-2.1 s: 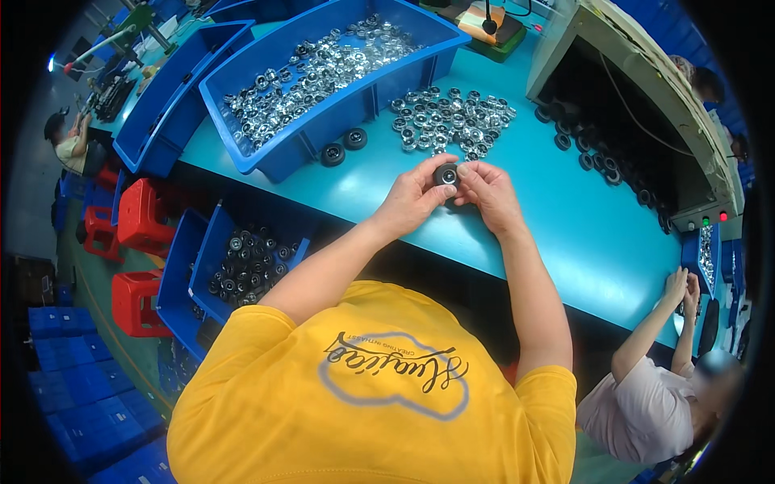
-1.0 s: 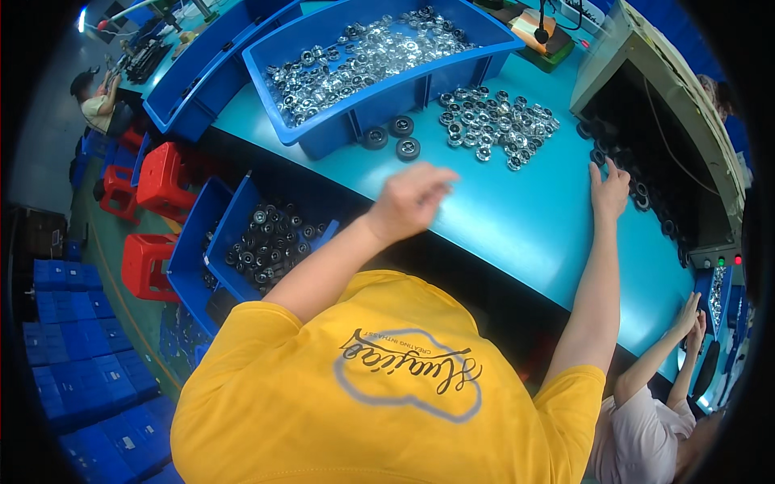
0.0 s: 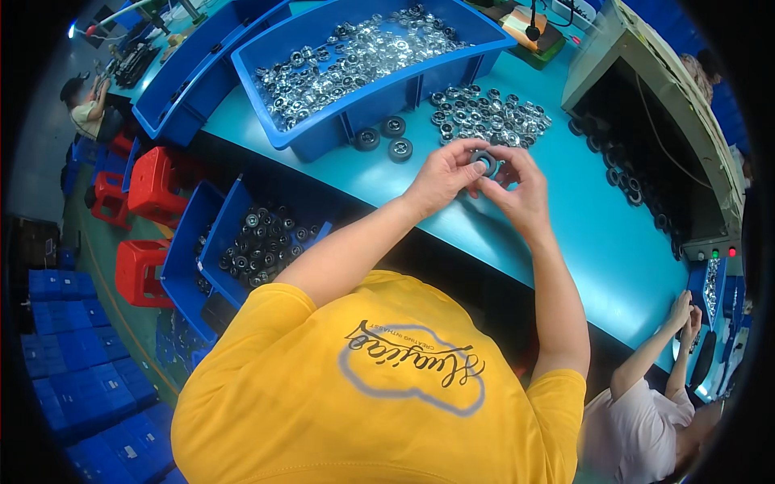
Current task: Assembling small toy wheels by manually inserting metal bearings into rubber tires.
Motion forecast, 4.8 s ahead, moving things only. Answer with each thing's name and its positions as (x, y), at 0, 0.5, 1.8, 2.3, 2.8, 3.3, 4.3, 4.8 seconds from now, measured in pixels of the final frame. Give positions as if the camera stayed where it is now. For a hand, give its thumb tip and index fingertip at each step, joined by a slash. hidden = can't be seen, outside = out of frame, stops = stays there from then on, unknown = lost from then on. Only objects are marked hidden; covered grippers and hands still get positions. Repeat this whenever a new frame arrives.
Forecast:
black rubber tire: (483, 163) (482, 163) (483, 164) (462, 155) (461, 161) (456, 163) (455, 159) (468, 167)
left hand: (483, 167)/(489, 147) (483, 176)/(487, 149) (487, 181)/(486, 150) (459, 152)/(473, 141) (457, 159)/(475, 146) (454, 158)/(477, 155) (453, 153)/(473, 144) (467, 161)/(473, 150)
right hand: (483, 180)/(491, 152) (480, 180)/(490, 154) (483, 182)/(497, 148) (504, 168)/(514, 150) (503, 169)/(514, 157) (510, 158)/(515, 146) (511, 158)/(512, 149) (472, 188)/(478, 169)

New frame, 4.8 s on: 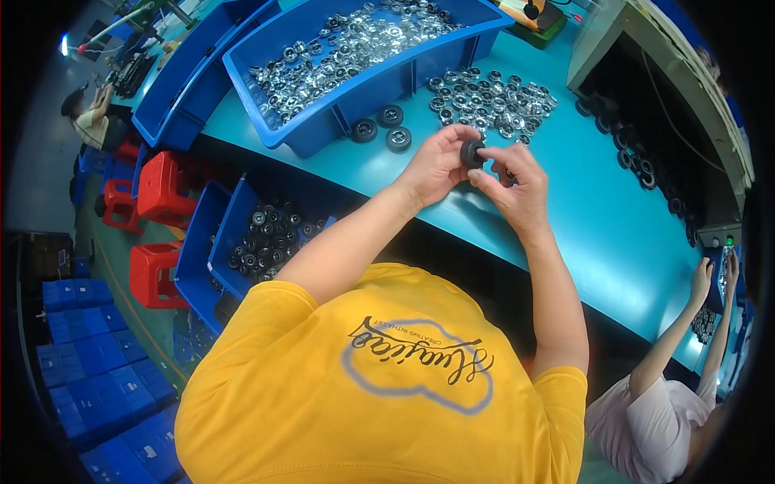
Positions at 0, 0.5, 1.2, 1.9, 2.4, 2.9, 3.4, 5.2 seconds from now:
black rubber tire: (472, 154) (496, 153) (490, 155) (490, 156) (491, 154) (489, 153) (490, 154) (478, 154)
left hand: (471, 148)/(477, 136) (486, 157)/(490, 159) (482, 166)/(482, 165) (482, 162)/(481, 162) (482, 159)/(482, 161) (480, 152)/(486, 154) (489, 170)/(484, 167) (495, 177)/(480, 140)
right hand: (477, 175)/(482, 155) (492, 165)/(496, 168) (493, 164)/(492, 165) (487, 168)/(492, 168) (487, 170)/(491, 167) (482, 171)/(489, 167) (498, 160)/(495, 164) (492, 159)/(481, 163)

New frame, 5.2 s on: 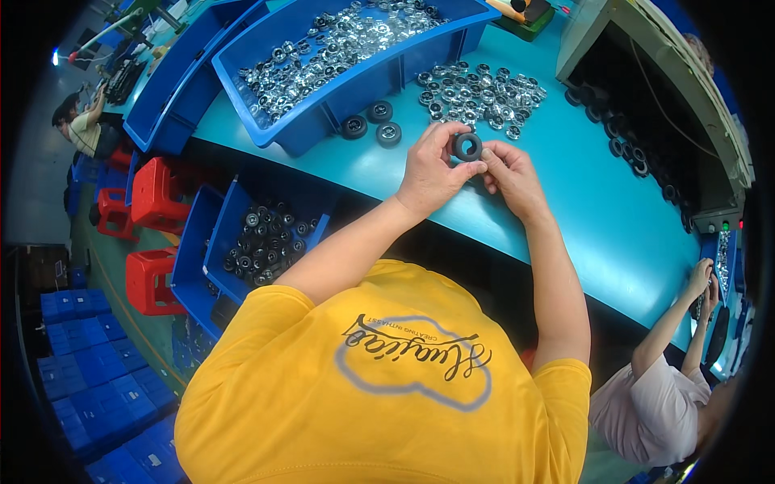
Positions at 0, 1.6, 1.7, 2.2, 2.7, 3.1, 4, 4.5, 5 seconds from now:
black rubber tire: (467, 146) (454, 133) (454, 133) (461, 135) (467, 143) stops
chrome metal bearing: hidden (499, 141) (496, 137) (488, 141) (479, 145) (490, 140) stops
left hand: (486, 168)/(470, 132) (436, 119)/(466, 114) (436, 120)/(465, 115) (444, 125)/(468, 119) (454, 133)/(475, 128) (446, 126)/(471, 123) (456, 142)/(466, 122) (458, 145)/(469, 123) (460, 148)/(473, 123)
right hand: (482, 150)/(471, 155) (490, 145)/(490, 131) (490, 144)/(490, 128) (483, 151)/(489, 126) (478, 155)/(487, 138) (492, 147)/(497, 134) stops

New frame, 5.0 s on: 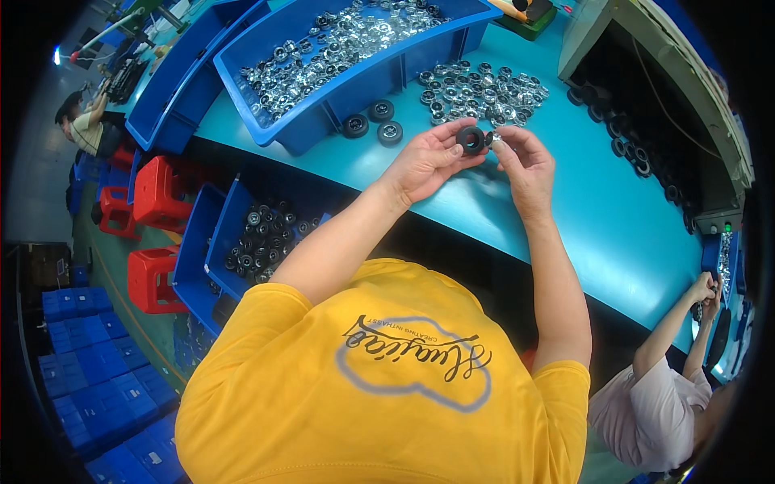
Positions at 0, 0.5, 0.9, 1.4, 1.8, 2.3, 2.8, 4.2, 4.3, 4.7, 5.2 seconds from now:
black rubber tire: (470, 140) (474, 144) (464, 144) (458, 151) (461, 153) (462, 152) (457, 153) (431, 150) (390, 136) (348, 142) (343, 144)
chrome metal bearing: (492, 139) (478, 147) (467, 146) (459, 151) (462, 153) (461, 152) (457, 152) (434, 150) (394, 137) (352, 142) (345, 142)
left hand: (461, 147)/(474, 122) (471, 153)/(479, 130) (471, 148)/(476, 131) (465, 154)/(473, 142) (472, 155)/(477, 144) (464, 152)/(475, 145) (457, 173)/(469, 133) (435, 167)/(431, 134) (398, 155)/(393, 124) (355, 157)/(349, 129) (351, 162)/(339, 134)
right hand: (495, 145)/(498, 133) (479, 156)/(486, 141) (472, 161)/(477, 140) (477, 156)/(479, 139) (475, 162)/(473, 154) (472, 163)/(473, 154) (471, 156)/(468, 144) (486, 150)/(482, 142) (490, 146)/(488, 138) (555, 139)/(559, 128) (588, 141)/(604, 131)

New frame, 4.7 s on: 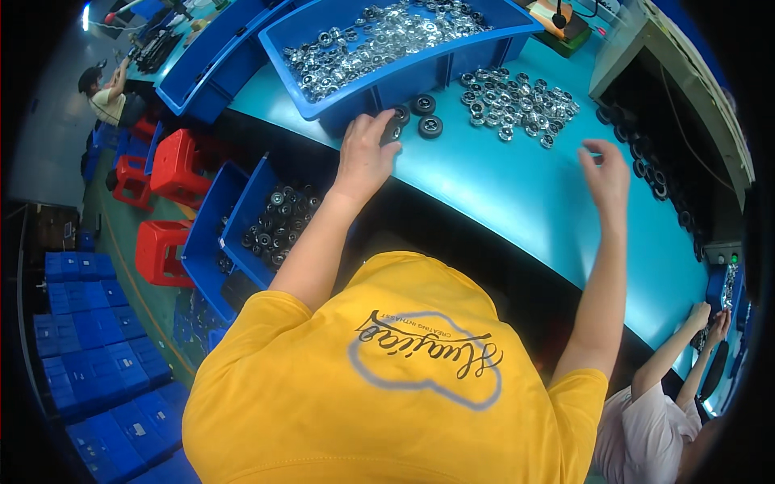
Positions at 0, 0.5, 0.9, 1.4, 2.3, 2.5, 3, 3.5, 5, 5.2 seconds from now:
black rubber tire: hidden hidden hidden (638, 172) (524, 143) stops
left hand: (396, 145)/(393, 117) (390, 149)/(383, 121) (393, 146)/(396, 123) (513, 184)/(532, 178) (514, 140)/(524, 149) (513, 139)/(522, 151) (511, 139)/(523, 152) (509, 140)/(523, 152) (525, 166)/(515, 133) (524, 167)/(512, 135)
right hand: (584, 154)/(589, 144) (613, 161)/(629, 154) (619, 161)/(633, 157) (628, 171)/(637, 171) (520, 163)/(533, 144) (517, 162)/(535, 136) (516, 163)/(531, 142) (516, 165)/(533, 143) (529, 157)/(514, 153) (531, 157)/(514, 153)

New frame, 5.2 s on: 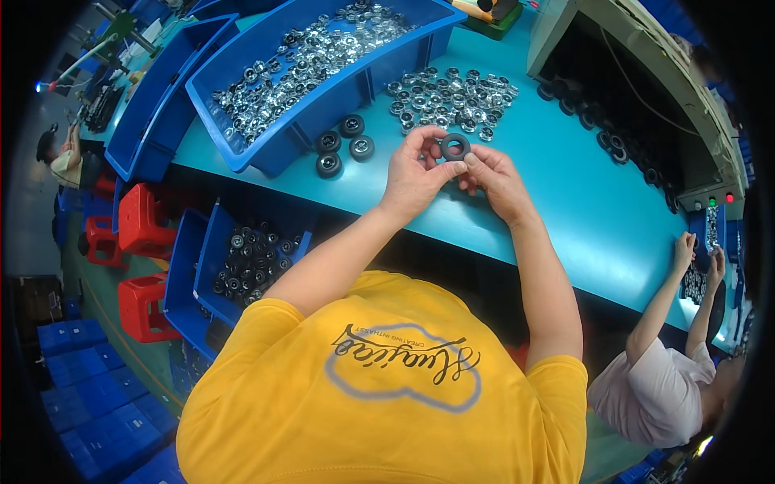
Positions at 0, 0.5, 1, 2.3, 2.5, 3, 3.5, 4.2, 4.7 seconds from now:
black rubber tire: (454, 148) (454, 150) (452, 156) (461, 160) (461, 162) (460, 161) (460, 166) (447, 157) (449, 157)
chrome metal bearing: (486, 134) (486, 134) (486, 134) (492, 155) (493, 155) (491, 156) (496, 154) (493, 155) (490, 156)
left hand: (463, 168)/(445, 138) (463, 169)/(444, 138) (461, 172)/(454, 140) (456, 171)/(467, 142) (458, 171)/(467, 144) (456, 167)/(467, 144) (459, 176)/(462, 147) (426, 133)/(460, 149) (433, 137)/(463, 151)
right hand: (467, 156)/(450, 156) (467, 156)/(452, 161) (463, 160)/(460, 165) (493, 161)/(496, 147) (494, 160)/(497, 147) (494, 160)/(492, 149) (499, 157)/(497, 147) (494, 159)/(493, 148) (492, 161)/(490, 150)

